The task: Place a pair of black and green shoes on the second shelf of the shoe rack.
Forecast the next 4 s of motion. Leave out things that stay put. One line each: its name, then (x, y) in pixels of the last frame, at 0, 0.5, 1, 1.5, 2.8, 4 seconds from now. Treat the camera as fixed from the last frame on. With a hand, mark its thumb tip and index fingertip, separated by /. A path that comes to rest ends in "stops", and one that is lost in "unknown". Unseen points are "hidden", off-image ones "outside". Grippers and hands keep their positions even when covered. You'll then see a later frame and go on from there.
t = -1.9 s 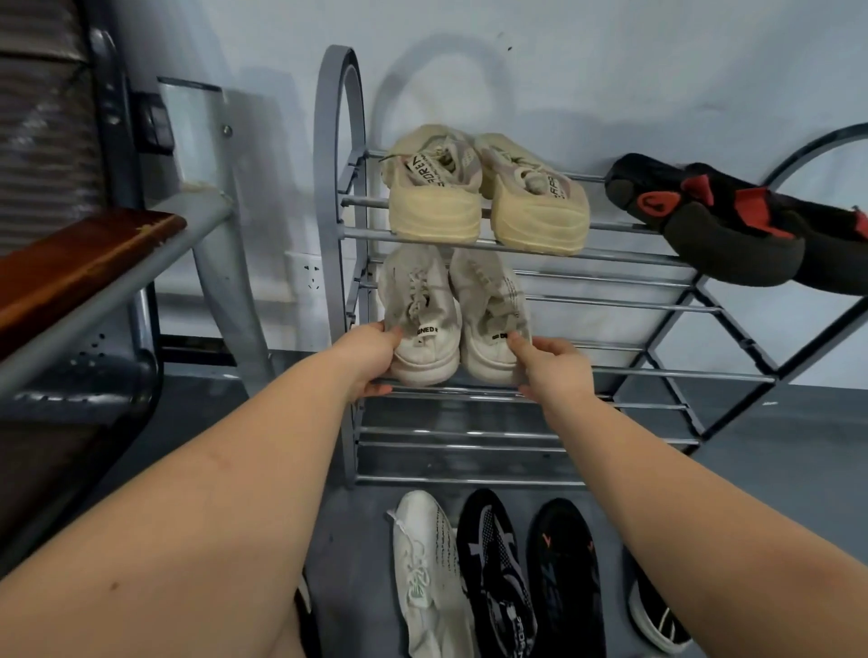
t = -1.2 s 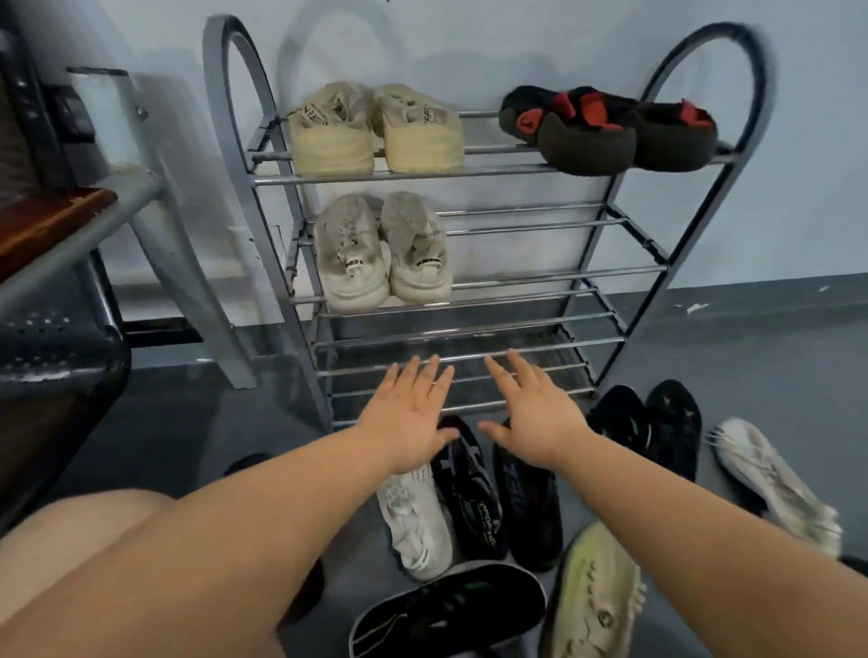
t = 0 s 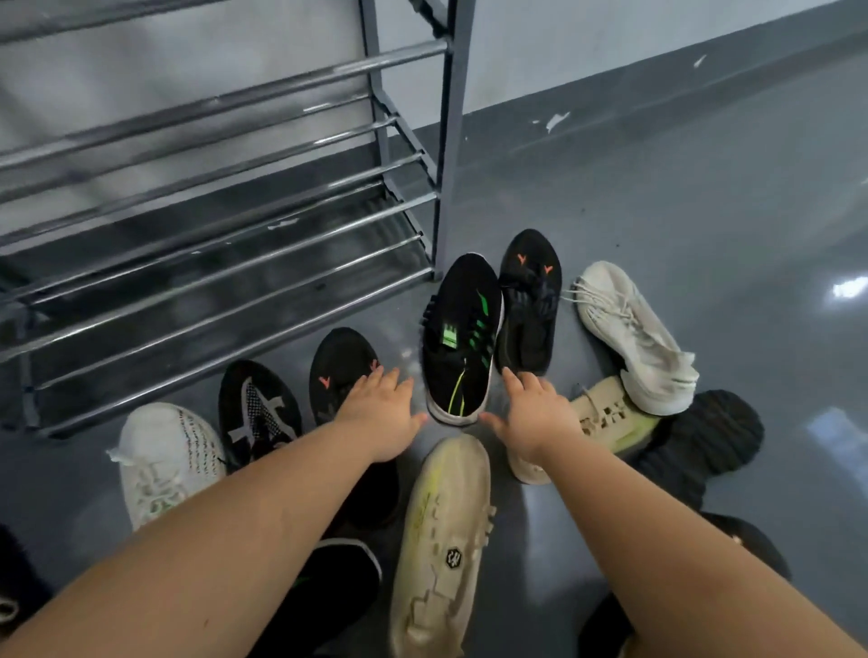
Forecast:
black and green sneaker: (462, 336) (463, 327) (376, 428) (361, 529) (417, 529) (375, 525)
black and green sneaker: (323, 593) (323, 593) (323, 593) (323, 593) (301, 544) (309, 493)
left hand: (427, 406)/(409, 367) (444, 363)/(424, 355) (342, 459)/(344, 445) (318, 577)/(323, 541) (228, 538)/(236, 522) (301, 601)/(301, 569)
right hand: (480, 406)/(505, 361) (463, 360)/(483, 379) (359, 466)/(373, 468) (346, 594)/(389, 556) (439, 589)/(441, 567) (386, 588)/(396, 549)

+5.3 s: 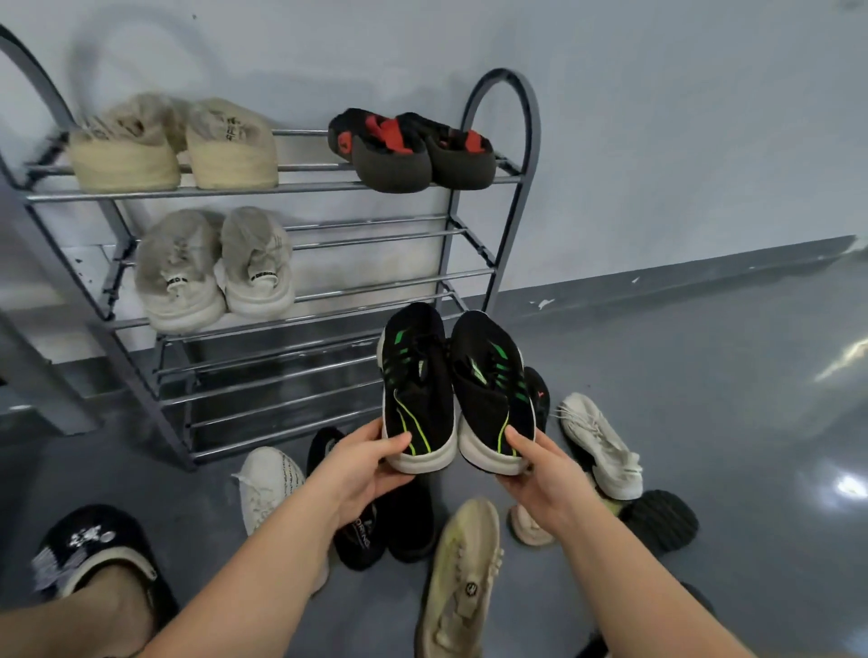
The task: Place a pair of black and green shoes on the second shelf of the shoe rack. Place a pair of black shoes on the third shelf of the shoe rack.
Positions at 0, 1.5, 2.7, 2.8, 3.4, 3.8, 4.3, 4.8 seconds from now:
black and green sneaker: (491, 389) (444, 249) stops
black and green sneaker: (418, 387) (388, 255) stops
left hand: (411, 436)/(416, 417) (392, 278)/(377, 271) (393, 427)/(386, 368) (389, 447)/(388, 386) (377, 505)/(376, 450) (446, 487)/(444, 442) (498, 470)/(496, 436) (532, 441)/(510, 444)
right hand: (500, 432)/(495, 414) (455, 269)/(464, 269) (410, 436)/(425, 371) (411, 461)/(416, 393) (450, 497)/(459, 448) (500, 493)/(514, 453) (530, 462)/(546, 435) (527, 439)/(540, 445)

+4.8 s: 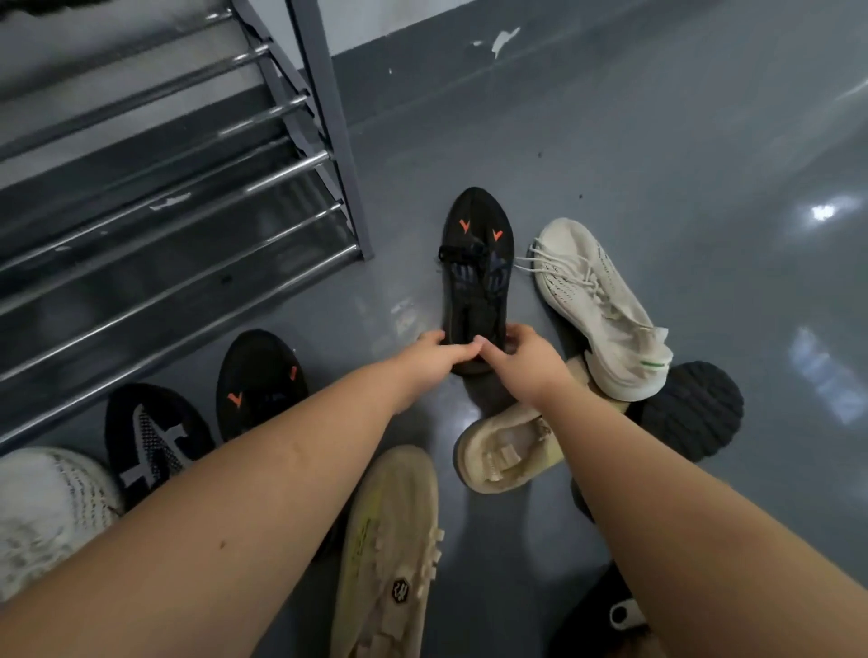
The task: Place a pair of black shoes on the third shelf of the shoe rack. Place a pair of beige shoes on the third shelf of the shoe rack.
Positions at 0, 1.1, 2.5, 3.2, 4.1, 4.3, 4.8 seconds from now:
black shoe with orange marks: (476, 278) (335, 503) (132, 573) outside outside outside outside
black shoe with orange marks: (263, 393) (294, 427) (133, 461) outside outside outside outside
left hand: (482, 340)/(452, 335) (302, 566)/(291, 551) outside/(61, 596) outside outside outside outside
right hand: (474, 337)/(500, 330) (391, 541)/(416, 466) (219, 641)/(273, 503) outside outside outside outside

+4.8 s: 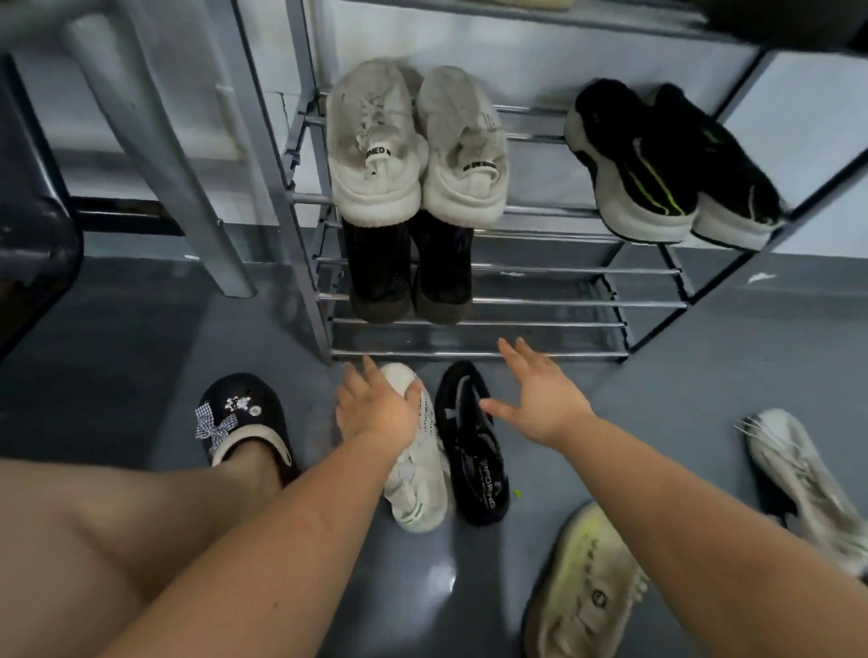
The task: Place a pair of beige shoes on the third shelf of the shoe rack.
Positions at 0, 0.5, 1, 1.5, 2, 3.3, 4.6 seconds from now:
beige sneaker: (764, 558) (764, 558) (764, 558) (764, 558) (759, 549) (671, 616) (707, 365)
beige sneaker with round logo: (583, 586) (583, 586) (583, 586) (583, 586) (583, 586) (605, 585) (625, 339)
left hand: (414, 377)/(363, 351) (556, 542)/(560, 470) (667, 556)/(662, 493) (690, 565)/(678, 510) (706, 532)/(681, 508) (572, 610)/(557, 588) (581, 354)/(588, 357)
right hand: (480, 396)/(500, 333) (588, 565)/(608, 495) (729, 589)/(749, 543) (728, 590)/(743, 572) (749, 563)/(757, 564) outside/(654, 640) (712, 403)/(703, 397)

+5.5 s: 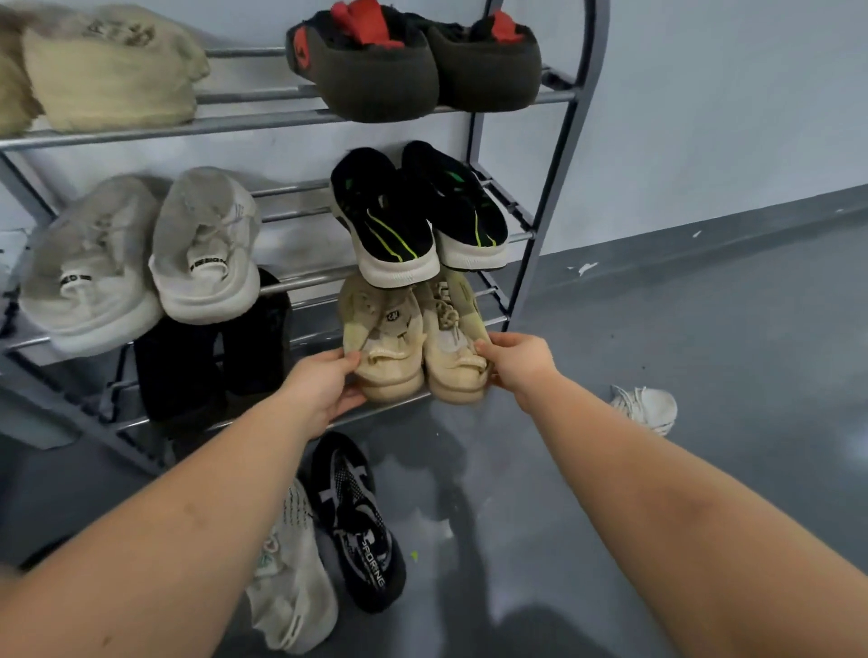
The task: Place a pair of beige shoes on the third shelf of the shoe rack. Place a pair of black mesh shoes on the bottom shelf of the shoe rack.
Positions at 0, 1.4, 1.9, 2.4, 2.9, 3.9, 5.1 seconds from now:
beige sneaker: (454, 335) (446, 306) stops
beige sneaker with round logo: (382, 336) (385, 310) stops
black mesh shoe with grey stripes: (730, 564) (730, 564) (730, 564) (730, 564) (730, 564) (721, 563) (478, 554)
left hand: (359, 353)/(367, 347) (419, 377)/(399, 322) (480, 443)/(479, 369) (603, 451)/(606, 383) (622, 508)/(624, 453) (684, 587)/(651, 559) (453, 597)/(432, 562)
right hand: (476, 345)/(476, 340) (439, 381)/(455, 323) (521, 462)/(524, 387) (643, 471)/(652, 406) (684, 547)/(697, 497) (711, 583)/(736, 566) (467, 538)/(482, 557)

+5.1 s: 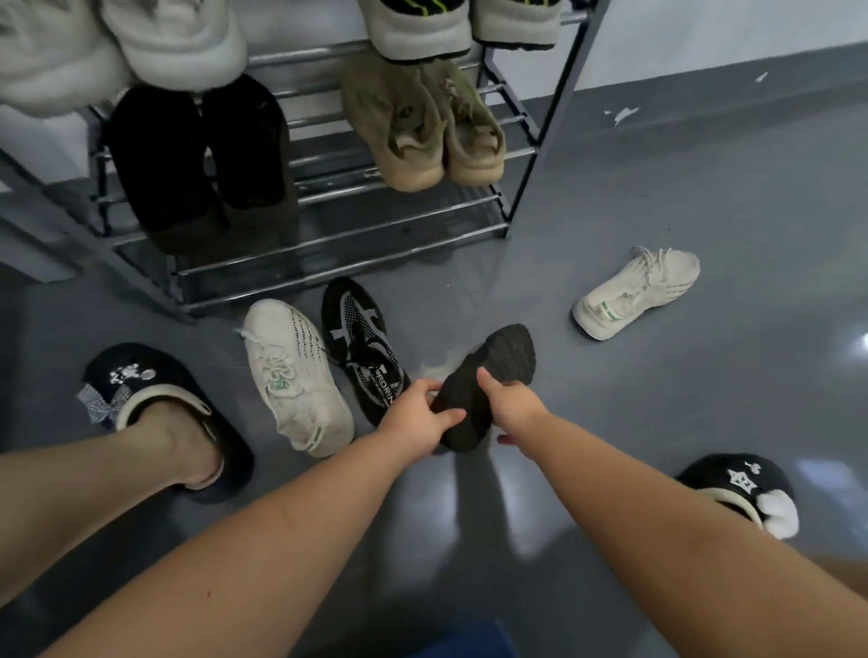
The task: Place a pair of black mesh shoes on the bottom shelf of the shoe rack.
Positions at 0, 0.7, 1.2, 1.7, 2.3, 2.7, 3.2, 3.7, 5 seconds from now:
black mesh shoe with grey stripes: (486, 384) (463, 409) (452, 385) (434, 354) (433, 355) (434, 354) (435, 350) (419, 340) (325, 278)
black mesh shoe with grey stripes: (364, 347) (364, 347) (364, 347) (364, 347) (363, 347) (365, 348) (367, 351) (353, 350) (257, 303)
left hand: (463, 413)/(443, 388) (436, 396)/(440, 408) (433, 418)/(426, 398) (427, 390)/(413, 372) (376, 380)/(350, 390) (392, 374)/(360, 384) (373, 375)/(360, 366) (353, 388)/(342, 369) (235, 305)/(237, 304)
right hand: (478, 366)/(490, 388) (463, 409)/(449, 406) (462, 401)/(459, 392) (449, 367)/(447, 354) (440, 372)/(465, 368) (428, 404)/(469, 380) (448, 382)/(454, 383) (435, 368)/(439, 370) (320, 286)/(345, 295)

